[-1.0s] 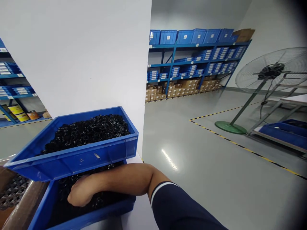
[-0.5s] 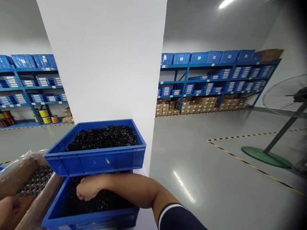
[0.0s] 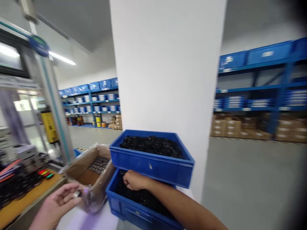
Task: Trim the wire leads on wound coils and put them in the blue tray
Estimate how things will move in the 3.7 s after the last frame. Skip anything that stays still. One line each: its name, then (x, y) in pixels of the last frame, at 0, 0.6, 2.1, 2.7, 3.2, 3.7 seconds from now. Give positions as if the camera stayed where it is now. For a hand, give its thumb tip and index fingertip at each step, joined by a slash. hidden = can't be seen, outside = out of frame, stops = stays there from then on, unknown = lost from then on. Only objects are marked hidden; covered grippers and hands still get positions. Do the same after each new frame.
right hand: (124, 190)/(125, 185) (104, 194)/(102, 195) (97, 226)/(93, 227) outside outside outside

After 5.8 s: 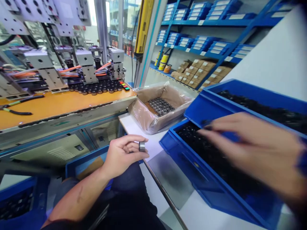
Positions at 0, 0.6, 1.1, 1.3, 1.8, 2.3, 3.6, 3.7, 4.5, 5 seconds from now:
grey metal stator core: (142, 146) (157, 152) (158, 159) (155, 166) (68, 209) outside hidden hidden hidden hidden
black plastic end cap: (206, 125) (163, 152) (162, 161) hidden hidden hidden hidden hidden hidden hidden
black-handled wire cutters: (12, 107) (12, 107) (12, 107) (12, 107) (12, 107) (12, 107) (12, 107) (12, 107) (12, 107) outside
left hand: (151, 159)/(146, 141) (164, 164)/(161, 146) (165, 173)/(164, 151) (167, 183)/(158, 159) (77, 216)/(68, 208) outside/(25, 164) (61, 150)/(66, 150) (58, 145)/(63, 147) outside/(9, 120) outside
right hand: (197, 134)/(199, 132) (165, 156)/(165, 153) (165, 163)/(161, 159) (161, 177)/(157, 166) (83, 209)/(60, 213) (12, 190)/outside (68, 109)/(62, 94) (49, 114)/(44, 96) (17, 113)/(24, 109) outside

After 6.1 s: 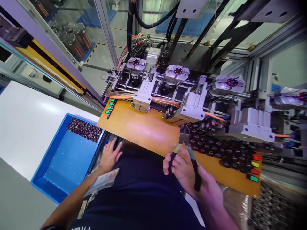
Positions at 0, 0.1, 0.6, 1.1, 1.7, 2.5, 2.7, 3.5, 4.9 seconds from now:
black-handled wire cutters: (185, 153) (184, 150) (197, 128) (162, 44) (150, 54) (139, 50) (173, 30) (215, 52) outside
left hand: (122, 149)/(122, 143) (119, 150)/(120, 149) (122, 138)/(122, 139) (131, 127)/(131, 126) (129, 128)/(130, 129) (129, 127)/(131, 125) (130, 127)/(130, 125) (130, 125)/(130, 124) (132, 123)/(131, 123)
right hand: (194, 160)/(172, 146) (187, 152)/(169, 143) (215, 144)/(191, 122) (154, 39)/(153, 57) (140, 47)/(146, 62) (136, 50)/(136, 54) (160, 33)/(157, 47) (198, 51)/(203, 62) (291, 64)/(302, 76)

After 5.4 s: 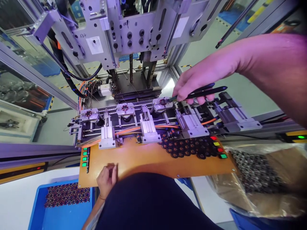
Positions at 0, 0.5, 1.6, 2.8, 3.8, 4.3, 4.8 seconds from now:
black-handled wire cutters: (189, 96) (189, 85) hidden (144, 159) stops
copper-wound coil: (88, 114) (88, 114) (88, 114) (88, 114) (91, 118) (77, 137) (95, 176)
copper-wound coil: (125, 108) (125, 108) (125, 108) (125, 108) (124, 112) (124, 110) (116, 121)
left hand: (115, 167)/(115, 168) (115, 168)/(114, 168) (116, 165)/(113, 165) (114, 172)/(116, 175) (92, 123)/(91, 119) (83, 143)/(80, 137) (98, 179)/(99, 177)
right hand: (178, 99)/(183, 105) (188, 89)/(181, 94) unknown

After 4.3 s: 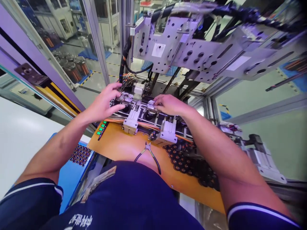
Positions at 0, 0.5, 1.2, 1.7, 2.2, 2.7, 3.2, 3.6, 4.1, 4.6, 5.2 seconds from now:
copper-wound coil: (120, 100) (106, 141) (120, 141) stops
copper-wound coil: (154, 103) (156, 102) (127, 144) stops
copper-wound coil: (190, 113) (190, 113) (190, 113) (191, 110) (191, 113) (118, 149) (118, 147) stops
copper-wound coil: (233, 128) (233, 128) (233, 128) (229, 121) (253, 122) (129, 152) (126, 150) stops
unwound core with black caps: hidden hidden hidden hidden hidden hidden hidden (184, 166) (149, 162) (133, 149) (125, 96)
left hand: (123, 106)/(122, 101) (108, 144)/(108, 144) (135, 132)/(137, 125) (189, 120)/(193, 113) (196, 122)/(194, 115) (117, 152)/(118, 151) (133, 152)/(134, 142) (129, 153)/(130, 141) (151, 170)/(156, 159) (130, 156)/(128, 142) (113, 143)/(113, 138)
right hand: (156, 107)/(155, 109) (154, 110)/(152, 112) (208, 144)/(206, 137) (229, 130)/(230, 124) (252, 129)/(256, 131) (130, 156)/(128, 155) (176, 175)/(174, 168) (178, 168)/(175, 166) (153, 171)/(149, 167) (136, 150)/(132, 150) (126, 97)/(124, 99)

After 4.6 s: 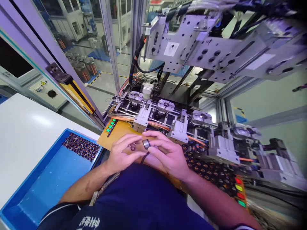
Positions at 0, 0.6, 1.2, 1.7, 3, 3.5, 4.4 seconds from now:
unwound core with black caps: (146, 144) (136, 94) stops
unwound core with black caps: hidden hidden hidden hidden (165, 146) (169, 101) (167, 102)
left hand: (142, 151)/(141, 138) (123, 139)/(122, 135) (124, 140)/(123, 135) (124, 122)/(124, 115) (161, 154)/(164, 141) (134, 141)/(132, 134) (143, 132)/(145, 127)
right hand: (149, 145)/(145, 145) (137, 95)/(135, 97) (138, 95)/(136, 98) (149, 99)/(138, 93) (169, 147)/(166, 147) (170, 102)/(166, 104) (177, 109)/(166, 105)

